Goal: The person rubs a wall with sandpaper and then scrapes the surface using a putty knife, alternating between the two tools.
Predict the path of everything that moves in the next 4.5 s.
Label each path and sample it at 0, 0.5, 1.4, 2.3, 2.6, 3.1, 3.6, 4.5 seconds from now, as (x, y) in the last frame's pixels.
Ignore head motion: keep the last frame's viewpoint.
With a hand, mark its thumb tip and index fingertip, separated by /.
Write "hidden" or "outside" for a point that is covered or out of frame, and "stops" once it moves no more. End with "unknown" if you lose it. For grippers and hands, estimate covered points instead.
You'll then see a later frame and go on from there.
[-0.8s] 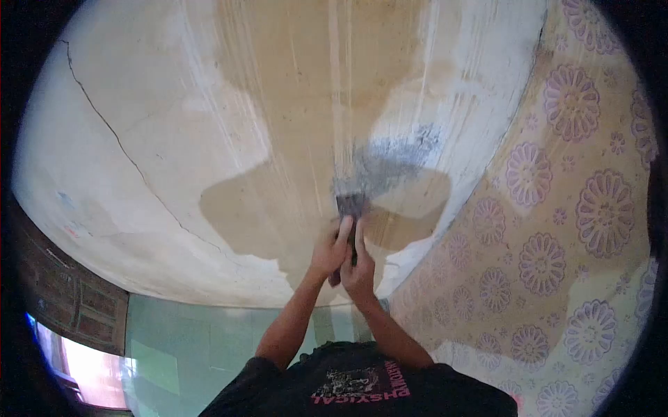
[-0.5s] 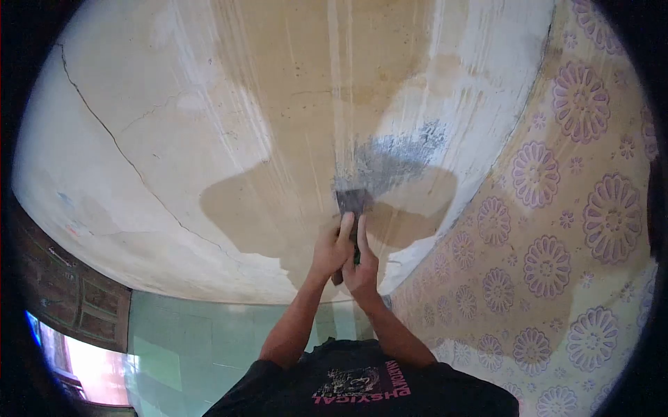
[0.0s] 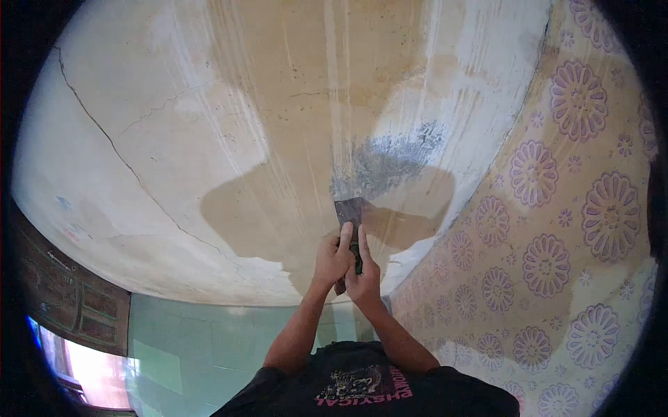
putty knife with green and black handle: (353, 227) (354, 233) (355, 227) (349, 228) (348, 230) (349, 223) (349, 219) (347, 214)
folded brown sandpaper: (339, 286) (334, 279) (337, 273) (334, 277) (335, 278) (332, 276) (330, 274) (331, 269)
left hand: (348, 225)/(351, 238) (340, 216)/(347, 225) (340, 205)/(349, 217) (338, 205)/(343, 211) (336, 210)/(343, 216) (337, 206)/(344, 214) (338, 199)/(346, 209) (337, 196)/(345, 204)
right hand: (349, 256)/(365, 225) (353, 256)/(363, 228) (355, 248)/(366, 219) (347, 244)/(359, 217) (348, 248)/(356, 222) (348, 242)/(362, 213) (348, 239)/(363, 211) (348, 234)/(364, 205)

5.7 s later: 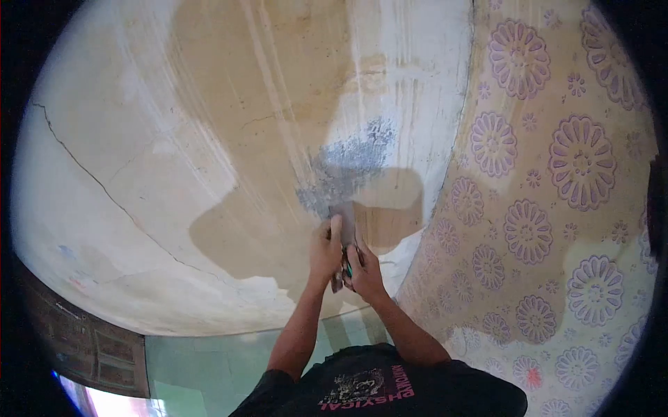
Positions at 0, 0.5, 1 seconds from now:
putty knife with green and black handle: (347, 238) (356, 223) (366, 222)
folded brown sandpaper: (336, 283) (346, 272) (354, 271)
left hand: (336, 216)/(338, 229) (343, 204)/(347, 218) (356, 200)/(357, 213)
right hand: (346, 247)/(354, 223) (360, 236)/(353, 235) (367, 236)/(368, 215)

